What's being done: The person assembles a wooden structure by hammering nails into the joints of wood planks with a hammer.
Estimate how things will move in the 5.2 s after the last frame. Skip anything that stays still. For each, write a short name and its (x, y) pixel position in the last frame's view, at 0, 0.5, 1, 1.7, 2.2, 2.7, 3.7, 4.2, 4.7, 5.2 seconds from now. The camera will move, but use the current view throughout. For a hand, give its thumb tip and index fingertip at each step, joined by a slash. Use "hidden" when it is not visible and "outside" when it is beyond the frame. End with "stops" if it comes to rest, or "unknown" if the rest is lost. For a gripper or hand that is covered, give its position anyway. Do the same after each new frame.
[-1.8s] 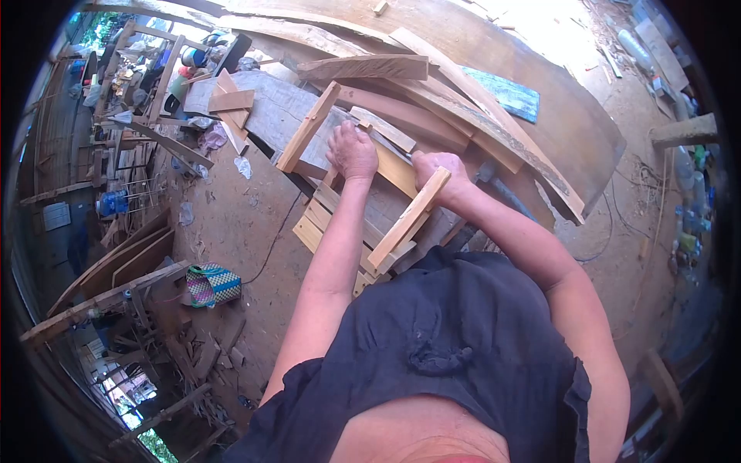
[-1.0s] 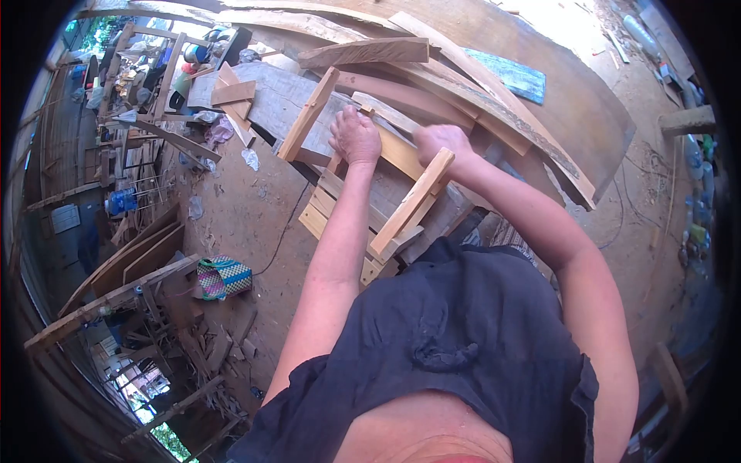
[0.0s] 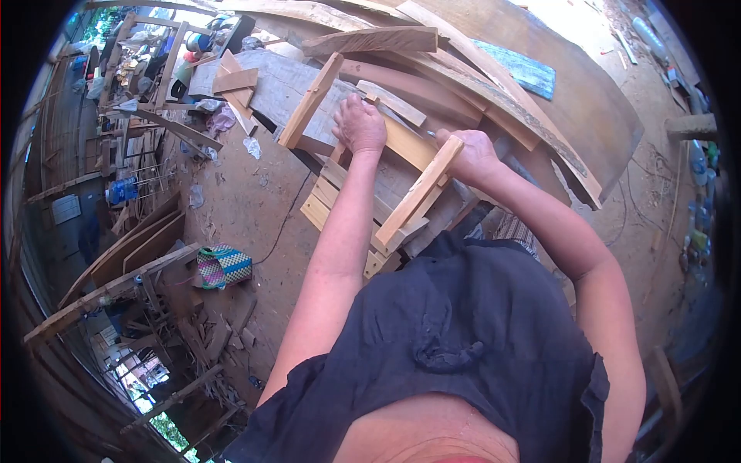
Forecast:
narrow hand saw: (417, 127) (397, 114) (390, 109) (423, 129) (413, 122) (408, 121) (407, 119) (410, 117) (394, 106) (394, 109)
right hand: (444, 150)/(445, 149) (429, 138)/(429, 135) (421, 128)/(420, 127) (450, 148)/(449, 144) (444, 142)/(443, 140) (437, 139)/(437, 137) (434, 137)/(439, 134) (447, 138)/(445, 135) (423, 129)/(423, 125) (427, 131)/(427, 127)

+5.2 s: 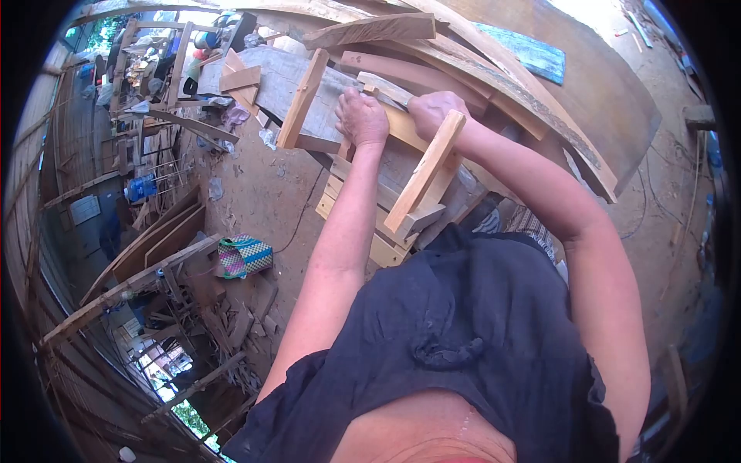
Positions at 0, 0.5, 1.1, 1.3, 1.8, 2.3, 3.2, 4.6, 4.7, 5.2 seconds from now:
narrow hand saw: (393, 101) (405, 106) (389, 98) (417, 111) (416, 110) (398, 101) (416, 79) (390, 99) stops
right hand: (428, 123)/(428, 118) (436, 128)/(441, 123) (421, 117)/(425, 114) (447, 131)/(447, 126) (441, 126)/(443, 124) (431, 118)/(435, 114) (464, 127)/(479, 131) (420, 117)/(432, 115) stops

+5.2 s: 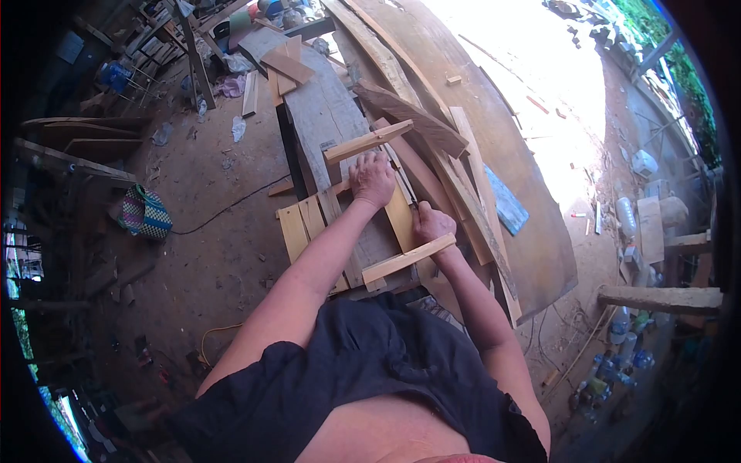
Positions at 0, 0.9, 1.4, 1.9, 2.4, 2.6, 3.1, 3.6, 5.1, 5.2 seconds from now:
narrow hand saw: (404, 183) (406, 185) (408, 186) (411, 193) (414, 195) (409, 189) (409, 190) (407, 188) stops

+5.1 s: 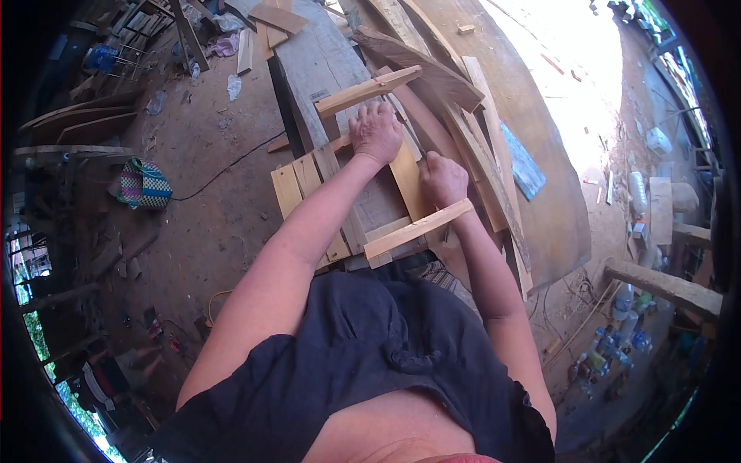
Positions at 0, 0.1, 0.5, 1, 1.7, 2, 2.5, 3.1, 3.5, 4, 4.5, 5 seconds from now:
narrow hand saw: (413, 139) (412, 138) (412, 134) (411, 132) (420, 152) (412, 134) (411, 134) (412, 137) hidden hidden hidden (411, 139)
right hand: (426, 163)/(433, 170) (424, 162)/(430, 169) (422, 157)/(427, 163) (419, 151)/(425, 158) (433, 180)/(436, 182) (423, 158)/(427, 162) (423, 157)/(426, 160) (425, 157)/(427, 164) (412, 155)/(417, 150) (418, 157)/(422, 155) (416, 157)/(421, 152) (418, 157)/(426, 165)

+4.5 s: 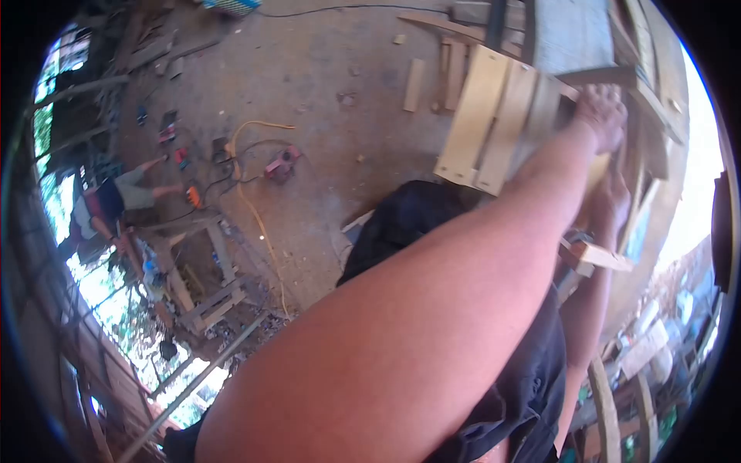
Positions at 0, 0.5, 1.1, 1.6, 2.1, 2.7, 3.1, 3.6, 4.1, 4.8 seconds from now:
narrow hand saw: hidden (619, 157) (616, 193) (618, 187) (619, 184) (613, 194) (617, 183) (617, 187) (616, 189) (619, 169)
right hand: (608, 170)/(608, 166) (614, 176)/(610, 186) (604, 229)/(603, 232) (606, 220)/(602, 220) (605, 218)/(601, 214) (599, 228)/(596, 224) (603, 219)/(599, 213) (601, 223)/(599, 218) (604, 223)/(599, 216) (606, 208)/(602, 203)

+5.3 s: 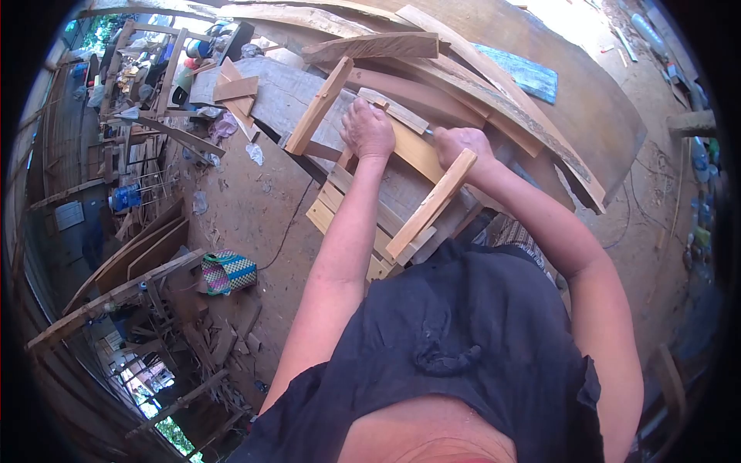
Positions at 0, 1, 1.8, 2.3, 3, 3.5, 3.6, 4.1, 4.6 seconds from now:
narrow hand saw: (415, 125) (421, 130) (427, 132) (411, 121) (422, 130) (445, 146) (440, 142) (431, 135) (431, 137)
right hand: (446, 150)/(448, 148) (452, 152)/(451, 151) (457, 159)/(457, 157) (437, 148)/(441, 144) (451, 159)/(454, 156) (473, 174)/(474, 170) (466, 166)/(467, 164) (459, 160)/(459, 158) (459, 161)/(457, 158)

